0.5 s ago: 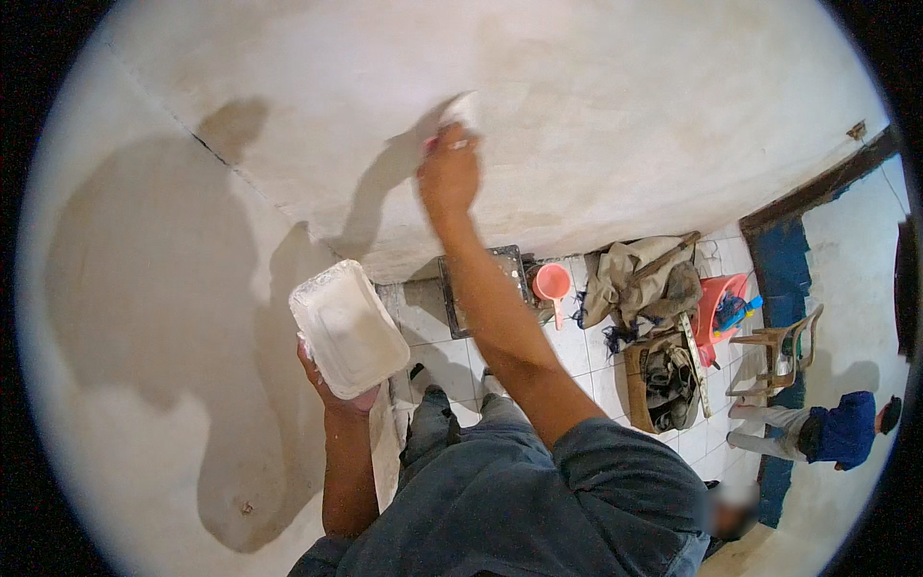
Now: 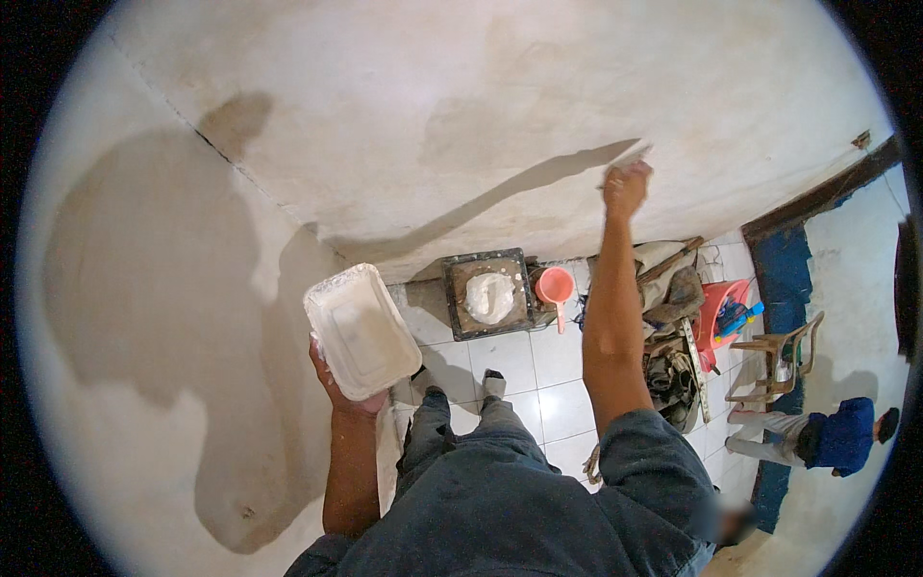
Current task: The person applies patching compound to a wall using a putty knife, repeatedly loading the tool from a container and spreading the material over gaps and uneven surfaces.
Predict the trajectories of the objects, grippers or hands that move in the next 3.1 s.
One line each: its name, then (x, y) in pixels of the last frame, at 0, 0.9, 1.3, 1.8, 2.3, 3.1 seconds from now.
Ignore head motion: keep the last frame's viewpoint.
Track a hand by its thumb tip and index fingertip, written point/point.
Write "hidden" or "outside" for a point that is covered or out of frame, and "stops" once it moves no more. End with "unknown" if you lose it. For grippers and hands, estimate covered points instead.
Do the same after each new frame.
white rectangular plastic container: (362, 330) (355, 332) (351, 336) (358, 332) (357, 338) (396, 326)
red plastic putty scraper: (630, 159) (476, 170) (488, 154) (431, 132) (436, 161) (474, 261)
left hand: (304, 349)/(334, 315) (306, 342)/(338, 306) (303, 344)/(332, 307) (304, 344)/(337, 306) (301, 351)/(333, 312) (345, 330)/(380, 297)
right hand: (587, 161)/(600, 159) (495, 174)/(493, 172) (458, 180)/(482, 160) (423, 173)/(418, 150) (437, 196)/(422, 171) (497, 260)/(492, 257)

